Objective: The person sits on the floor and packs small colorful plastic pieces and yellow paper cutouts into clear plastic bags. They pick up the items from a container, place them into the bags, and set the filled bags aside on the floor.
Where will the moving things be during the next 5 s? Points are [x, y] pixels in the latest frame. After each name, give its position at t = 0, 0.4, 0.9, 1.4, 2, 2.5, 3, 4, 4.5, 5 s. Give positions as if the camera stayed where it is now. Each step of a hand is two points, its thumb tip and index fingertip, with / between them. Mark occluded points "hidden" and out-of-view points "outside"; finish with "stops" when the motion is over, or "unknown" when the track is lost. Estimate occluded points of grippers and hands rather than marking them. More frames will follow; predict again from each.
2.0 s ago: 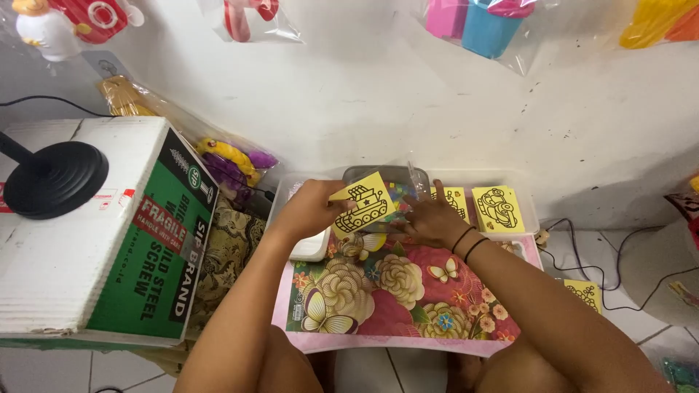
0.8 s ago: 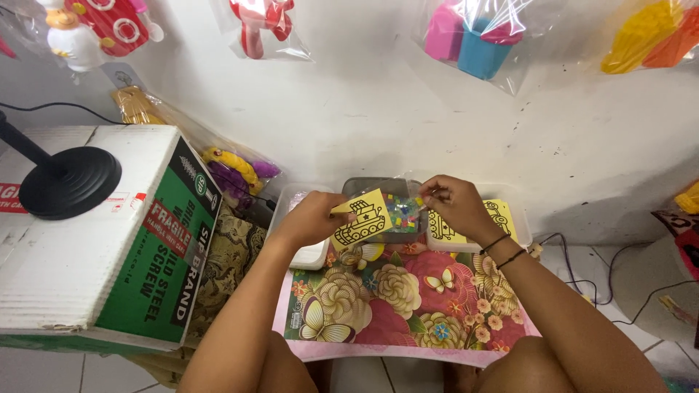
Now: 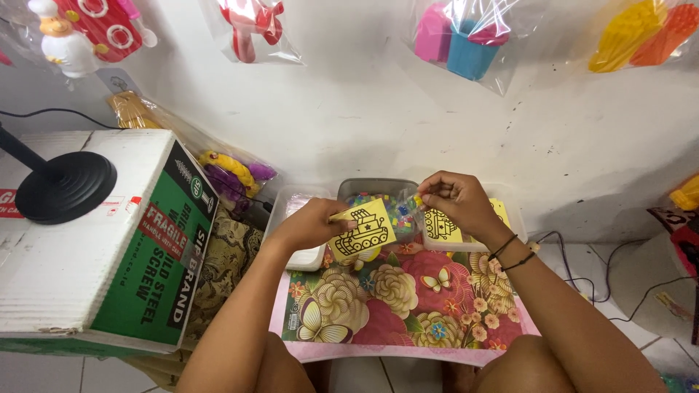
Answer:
clear bag with yellow tank card: [364, 228] [364, 231] [366, 233] [370, 236] [378, 236] [381, 244] stops
small packet of colorful pieces: [411, 205] [408, 208] [396, 216] [382, 227] [375, 224] [372, 230] [371, 228] [363, 227] [363, 226] [370, 228]
left hand: [348, 227]/[348, 226] [349, 230]/[348, 230] [355, 232]/[352, 233] [357, 236]/[361, 234] [364, 237]/[369, 233] [363, 241]/[368, 239] [362, 237]/[365, 237] [357, 239]/[365, 230] stops
right hand: [425, 197]/[420, 188] [427, 199]/[420, 189] [415, 215]/[409, 203] [395, 222]/[398, 198] [389, 224]/[400, 227] [392, 231]/[399, 230] [389, 227]/[391, 226] [380, 227]/[387, 230] [385, 226]/[385, 224] [387, 226]/[384, 224]

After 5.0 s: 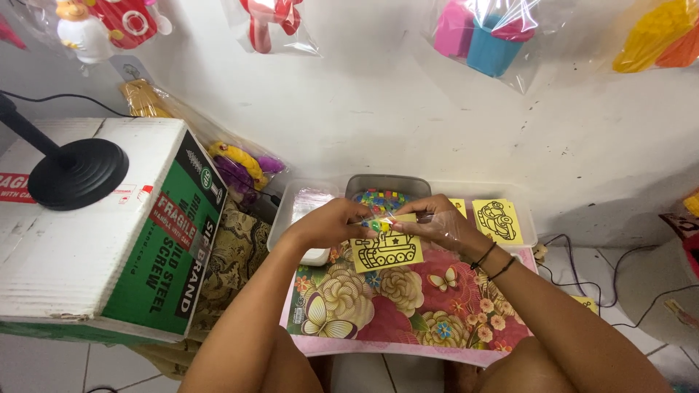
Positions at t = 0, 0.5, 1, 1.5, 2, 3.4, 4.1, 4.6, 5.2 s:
clear bag with yellow tank card: [387, 243] [385, 242] [387, 244] [382, 246] [376, 236] [362, 220] stops
small packet of colorful pieces: [379, 226] [377, 226] [378, 223] [370, 225] [365, 215] [351, 203] stops
left hand: [369, 234]/[372, 228] [369, 235]/[371, 231] [371, 235]/[367, 234] [368, 235]/[362, 236] [364, 228]/[358, 223] [351, 211]/[348, 211] stops
right hand: [397, 225]/[394, 223] [395, 231]/[393, 224] [394, 224]/[394, 223] [385, 229]/[398, 230] [393, 209]/[404, 226] [361, 259]/[359, 249] [363, 250]/[361, 251] [366, 251]/[365, 251] [375, 250]/[386, 248]

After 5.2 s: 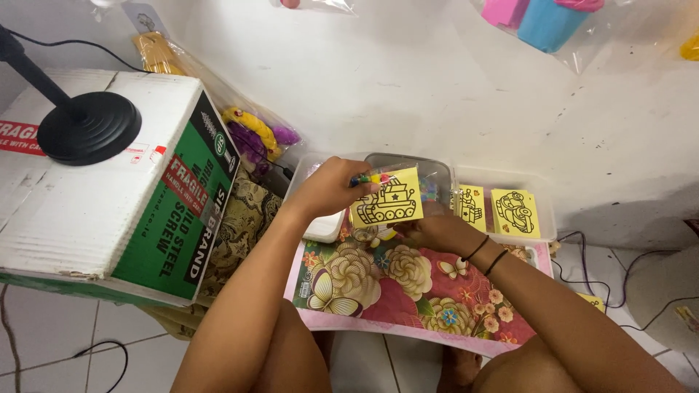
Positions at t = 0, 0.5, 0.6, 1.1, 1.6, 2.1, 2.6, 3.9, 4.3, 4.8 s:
small thin stick: hidden hidden hidden hidden hidden hidden hidden hidden [430, 222] [469, 196]
right hand: [391, 233]/[401, 232] [402, 242]/[407, 241] [401, 248]/[406, 247] [407, 244]/[408, 242] [405, 253]/[405, 248] [408, 261]/[406, 256] [415, 257]/[408, 256] [422, 244]/[425, 246] [443, 225]/[440, 219] [467, 203]/[462, 195]

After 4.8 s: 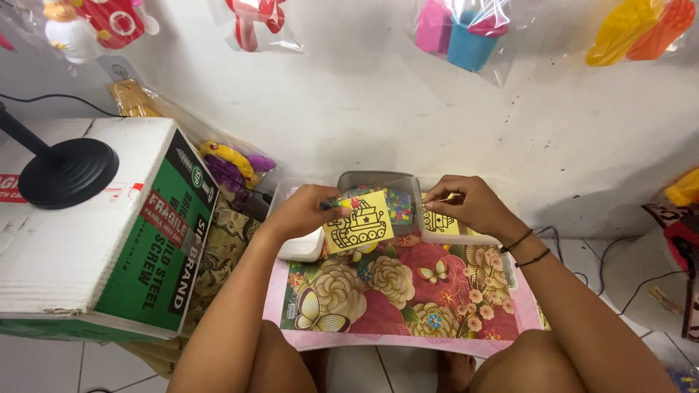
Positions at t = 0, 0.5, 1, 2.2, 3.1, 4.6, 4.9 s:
clear bag with yellow tank card: [359, 221] [362, 223] [362, 222] [371, 225] [375, 224] [393, 214] [390, 214]
small packet of colorful pieces: [341, 203] [344, 205] [343, 204] [354, 206] [359, 205] [378, 228] [373, 227]
small thin stick: [433, 202] [421, 202] [415, 202] hidden hidden hidden hidden
left hand: [345, 213]/[339, 214] [348, 214]/[345, 215] [349, 214]/[346, 213] [356, 216]/[356, 218] [364, 214]/[362, 218] [372, 195]/[357, 157] [361, 186]/[349, 163]
right hand: [431, 208]/[426, 202] [432, 206]/[429, 203] [432, 197]/[432, 190] [407, 224]/[401, 216] [407, 224]/[400, 218] [414, 196]/[422, 144] [412, 196]/[411, 154]

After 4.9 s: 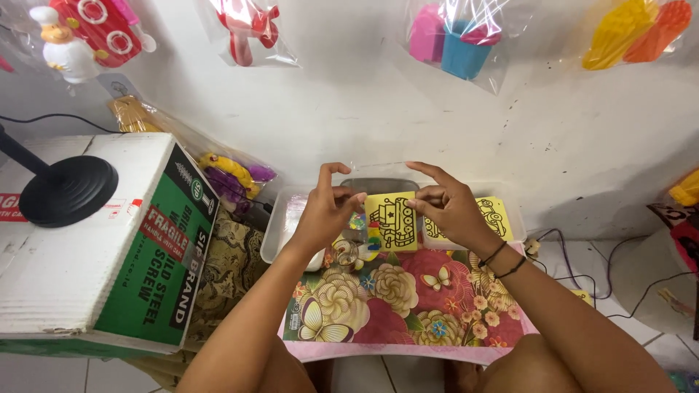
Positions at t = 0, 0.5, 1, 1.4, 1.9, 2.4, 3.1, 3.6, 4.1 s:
clear bag with yellow tank card: [390, 222] [391, 217] [388, 212] [395, 229] [389, 225] [387, 214] [388, 209] stops
small packet of colorful pieces: [374, 236] [374, 229] [375, 222] [377, 247] [373, 243] [369, 236] [369, 226] [368, 214] [366, 212]
left hand: [361, 195]/[348, 172] [358, 201]/[365, 191] [360, 201]/[361, 200] [375, 211]/[375, 188] [365, 209]/[372, 203] [375, 225]/[373, 179] [379, 210]/[371, 174] [377, 214]/[370, 162] [381, 211]/[370, 159]
right hand: [412, 204]/[410, 162] [416, 201]/[410, 178] [410, 203]/[410, 196] [412, 204]/[407, 200] [408, 218]/[397, 184] [406, 211]/[399, 176] [408, 205]/[430, 142] [409, 203]/[426, 148] [406, 205]/[419, 150]

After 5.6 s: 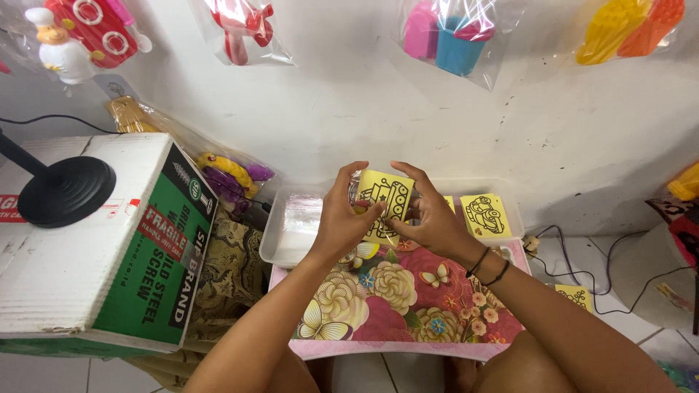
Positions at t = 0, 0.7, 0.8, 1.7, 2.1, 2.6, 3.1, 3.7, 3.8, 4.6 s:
clear bag with yellow tank card: [383, 205] [394, 208] [394, 210] [539, 168] [620, 257] [605, 332] [569, 340] [567, 342] [560, 339] hidden
small packet of colorful pieces: [362, 211] [376, 228] [379, 228] [512, 188] [599, 265] hidden hidden hidden hidden hidden
left hand: [383, 208]/[367, 164] [368, 187]/[367, 199] [370, 188]/[366, 201] [365, 223]/[363, 225] [351, 240]/[350, 240] [320, 252]/[317, 250] [322, 249]/[322, 247] [335, 247]/[335, 249] [336, 247]/[334, 247] [345, 251]/[344, 250]
right hand: [390, 225]/[392, 161] [413, 196]/[421, 147] [415, 195]/[421, 148] [563, 153]/[573, 147] [648, 253]/[648, 247] [627, 340]/[625, 321] [590, 345]/[589, 329] [562, 341]/[573, 329] [547, 341]/[560, 327] [571, 305]/[598, 289]

